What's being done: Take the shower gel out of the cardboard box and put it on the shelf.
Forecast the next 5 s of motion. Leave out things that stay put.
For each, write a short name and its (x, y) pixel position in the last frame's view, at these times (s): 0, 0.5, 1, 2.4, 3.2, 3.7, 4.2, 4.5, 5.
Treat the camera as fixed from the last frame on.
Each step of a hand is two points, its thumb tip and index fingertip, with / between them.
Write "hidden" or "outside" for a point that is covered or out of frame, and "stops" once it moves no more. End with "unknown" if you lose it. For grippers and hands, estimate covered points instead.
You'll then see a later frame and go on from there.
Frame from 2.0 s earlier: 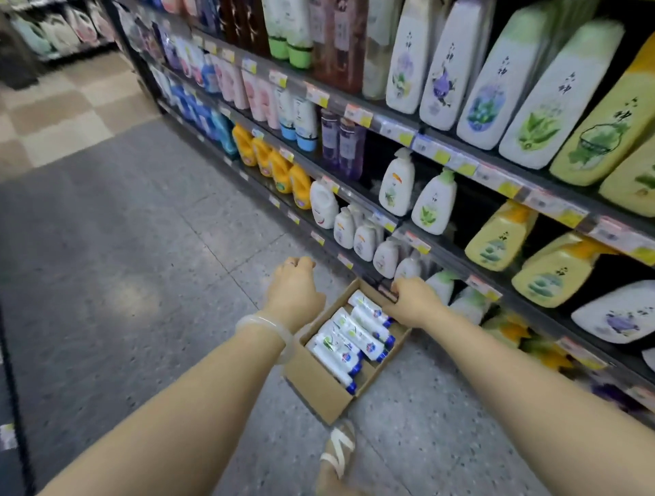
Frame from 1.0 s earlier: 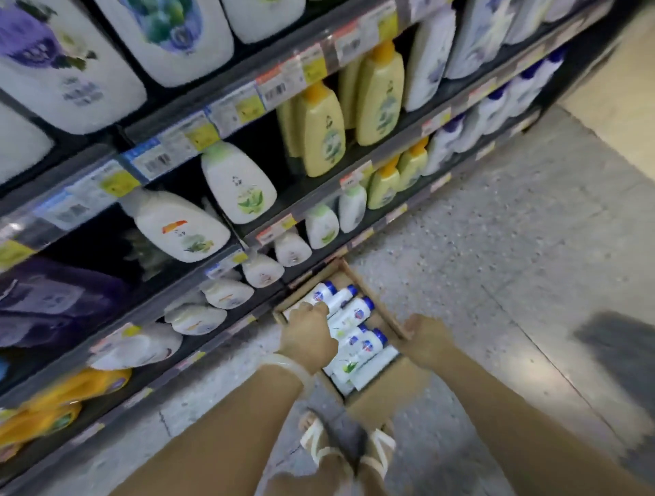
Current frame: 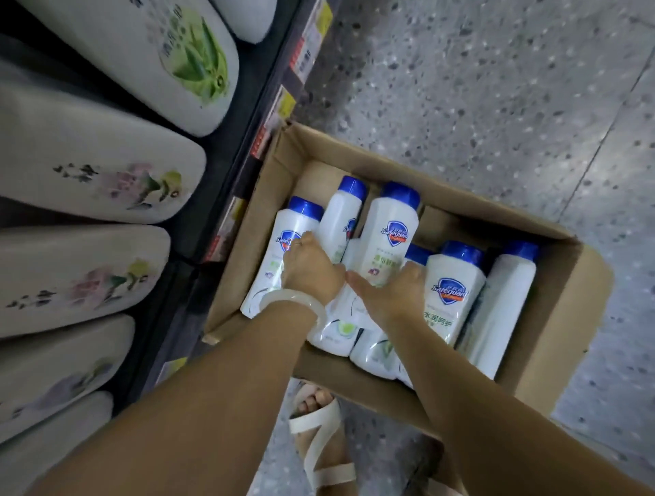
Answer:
white Safeguard cucumber shower gel bottle: (334, 233) (317, 245) (307, 279) hidden hidden hidden hidden hidden hidden
white Safeguard cucumber shower gel bottle: (382, 252) (366, 251) (384, 273) hidden hidden hidden hidden hidden hidden
left hand: (336, 265)/(311, 239) (330, 261)/(306, 246) (338, 291)/(313, 275) unknown

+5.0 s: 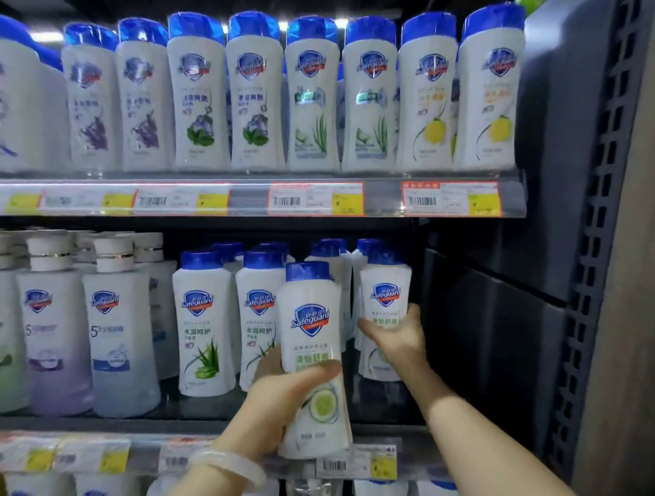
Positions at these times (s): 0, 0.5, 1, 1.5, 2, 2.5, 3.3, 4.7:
white Safeguard cucumber shower gel bottle: (312, 360) (332, 338) (339, 318) (337, 315) (331, 306) (330, 306) (330, 305) (310, 331)
white Safeguard cucumber shower gel bottle: (384, 315) (385, 310) (386, 310) (386, 309) (384, 306) (383, 306) (382, 305) (367, 333)
left hand: (338, 372)/(330, 361) (356, 346)/(343, 328) (361, 332)/(347, 314) (360, 357)/(319, 342) (344, 348)/(314, 336) (340, 344)/(321, 333) (342, 347)/(320, 332) outside
right hand: (359, 320)/(392, 309) (352, 322)/(397, 303) (372, 366)/(409, 335) (363, 360)/(402, 330) (361, 346)/(400, 327) (361, 345)/(399, 326) (361, 344)/(399, 326) outside

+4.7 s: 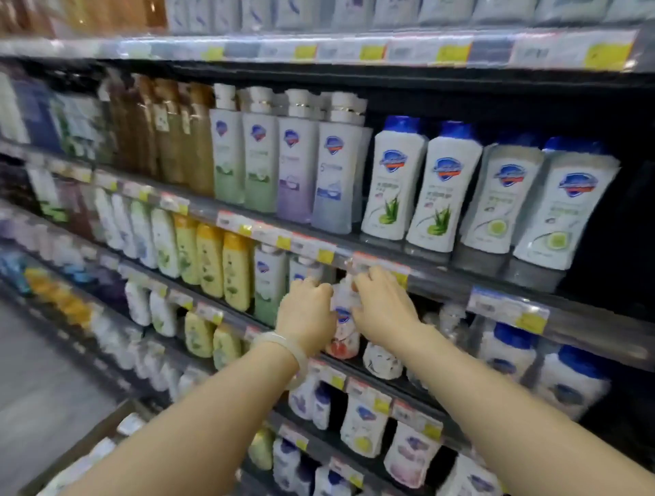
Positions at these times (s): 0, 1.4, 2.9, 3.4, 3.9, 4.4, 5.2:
white Safeguard cucumber shower gel bottle: hidden (138, 432) (138, 432) (139, 439) (136, 433) (121, 380) outside
white Safeguard cucumber shower gel bottle: hidden (109, 461) (109, 461) (114, 465) (107, 460) (88, 415) outside
left hand: (333, 304)/(326, 293) outside (94, 417)/(104, 417) (125, 443)/(148, 427) (120, 439)/(139, 424) (99, 391)/(121, 376) outside/(2, 298)
right hand: (353, 299)/(356, 285) (27, 365)/(33, 357) (73, 443)/(77, 458) (120, 448)/(105, 477) (114, 445)/(102, 471) (93, 397)/(92, 416) outside

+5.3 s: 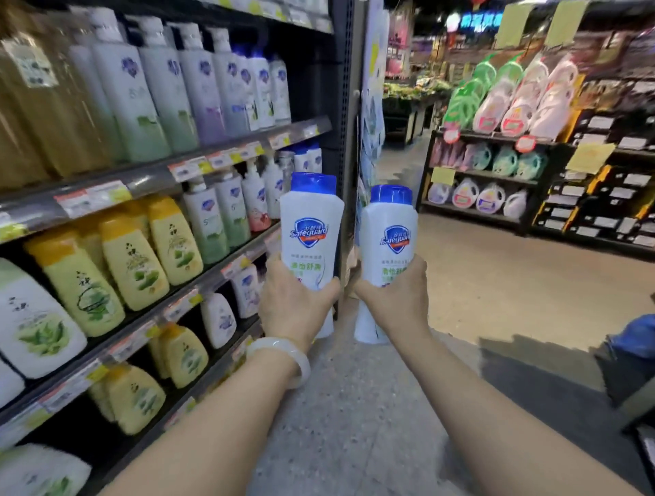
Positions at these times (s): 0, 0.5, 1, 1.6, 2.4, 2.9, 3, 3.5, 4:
white Safeguard cucumber shower gel bottle: (309, 254) (392, 180) (358, 114) (310, 104) (296, 88) (288, 79) (286, 80) (273, 93) (269, 94)
white Safeguard cucumber shower gel bottle: (386, 264) (452, 197) (399, 128) (317, 91) (287, 93) (283, 94) stops
left hand: (338, 277)/(297, 262) (414, 196)/(379, 187) (374, 125)/(351, 119) (322, 111)/(305, 107) (305, 96)/(289, 92) (296, 90)/(286, 80) (295, 91)/(285, 81) (285, 106)/(271, 105) (282, 110)/(268, 109)
right hand: (353, 281)/(393, 261) (431, 208)/(459, 192) (386, 135)/(403, 123) (312, 98)/(323, 87) (287, 101)/(293, 88) (286, 106)/(292, 87) stops

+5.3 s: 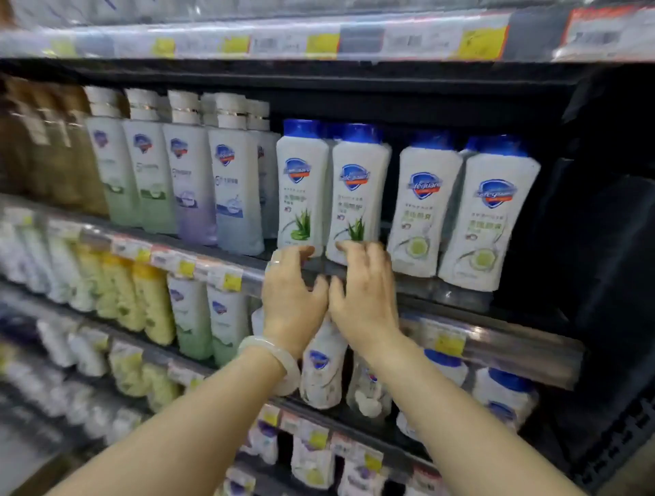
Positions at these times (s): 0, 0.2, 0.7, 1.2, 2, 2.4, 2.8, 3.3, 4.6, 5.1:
left hand: (320, 276)/(311, 251) (202, 342)/(201, 313) outside outside outside outside outside outside outside outside
right hand: (335, 282)/(340, 252) (232, 334)/(235, 306) outside outside outside outside outside outside outside outside

